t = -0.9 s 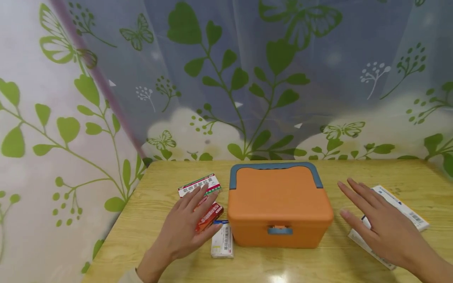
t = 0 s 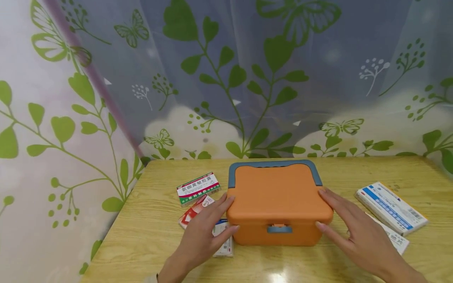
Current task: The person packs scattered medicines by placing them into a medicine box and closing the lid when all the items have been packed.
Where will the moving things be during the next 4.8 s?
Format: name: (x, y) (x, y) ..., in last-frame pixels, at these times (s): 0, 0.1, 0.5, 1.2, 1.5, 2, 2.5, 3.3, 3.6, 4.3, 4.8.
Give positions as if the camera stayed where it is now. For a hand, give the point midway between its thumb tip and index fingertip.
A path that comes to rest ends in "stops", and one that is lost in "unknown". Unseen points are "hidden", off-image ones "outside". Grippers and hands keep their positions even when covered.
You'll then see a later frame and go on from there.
left hand: (235, 209) (236, 209) (236, 209) (234, 204) (233, 199) (232, 190) (231, 184) (227, 166) (226, 157) (225, 141) (226, 134)
right hand: (314, 205) (314, 205) (314, 204) (316, 199) (318, 192) (320, 187) (324, 181) (323, 160) (323, 152) (320, 133) (315, 123)

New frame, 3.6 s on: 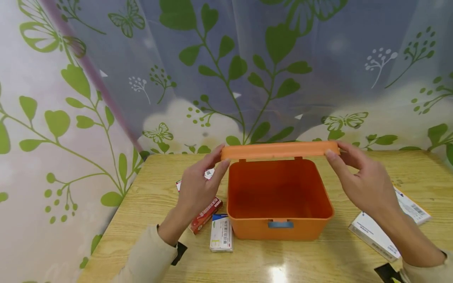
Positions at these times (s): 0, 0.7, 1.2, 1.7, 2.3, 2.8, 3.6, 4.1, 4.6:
left hand: (226, 153) (225, 136) (227, 129) (228, 127) (230, 129) (233, 135) (234, 145) (234, 149) (234, 150)
right hand: (326, 148) (323, 128) (318, 118) (316, 119) (311, 121) (307, 130) (306, 141) (305, 145) (305, 146)

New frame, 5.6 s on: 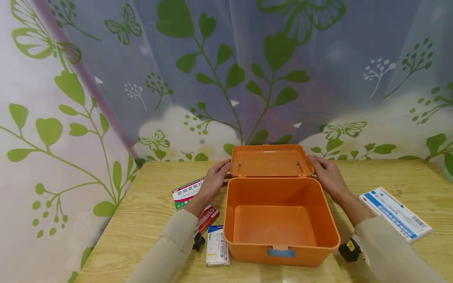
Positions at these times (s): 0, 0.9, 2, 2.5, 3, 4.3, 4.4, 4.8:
left hand: (231, 159) (223, 175) (231, 194) (231, 197) (232, 198) (232, 195) stops
right hand: (305, 155) (318, 166) (317, 186) (317, 192) (318, 195) stops

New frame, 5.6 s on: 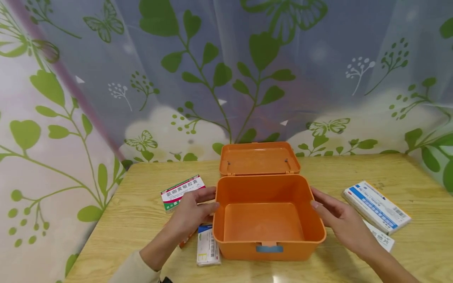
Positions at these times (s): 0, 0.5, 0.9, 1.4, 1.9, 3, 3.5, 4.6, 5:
white medicine carton with blue stripe and yellow edge: (376, 207) (376, 207) (376, 207) (373, 205) (373, 205) (374, 206) (374, 207) (344, 177) (311, 168)
right hand: (307, 191) (323, 187) (351, 189) (355, 199) (354, 199) (354, 199) (354, 200) (328, 174) (298, 166)

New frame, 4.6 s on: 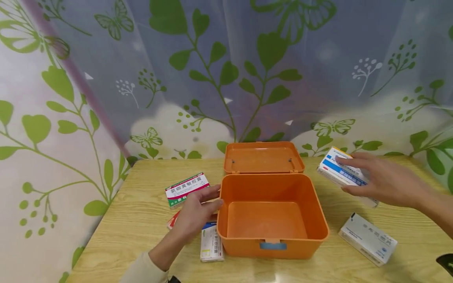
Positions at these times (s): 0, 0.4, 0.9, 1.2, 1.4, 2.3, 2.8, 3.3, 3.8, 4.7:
white medicine carton with blue stripe and yellow edge: (350, 177) (318, 166) (287, 172) (276, 178) (270, 183) (262, 201) (260, 211) (263, 216) (255, 214) (247, 217)
right hand: (332, 174) (303, 165) (274, 172) (261, 179) (256, 184) (248, 200) (246, 205) (249, 209) (242, 208) (232, 203)

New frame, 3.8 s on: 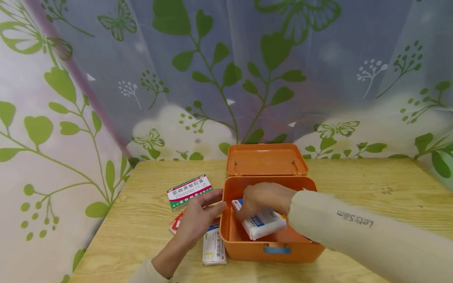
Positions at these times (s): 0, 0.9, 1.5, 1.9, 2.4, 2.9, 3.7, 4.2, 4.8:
white medicine carton with blue stripe and yellow edge: (258, 217) (250, 219) stops
right hand: (244, 210) (235, 206) (241, 213) (246, 213) (254, 190) (313, 172) (354, 226) (353, 230) (350, 231)

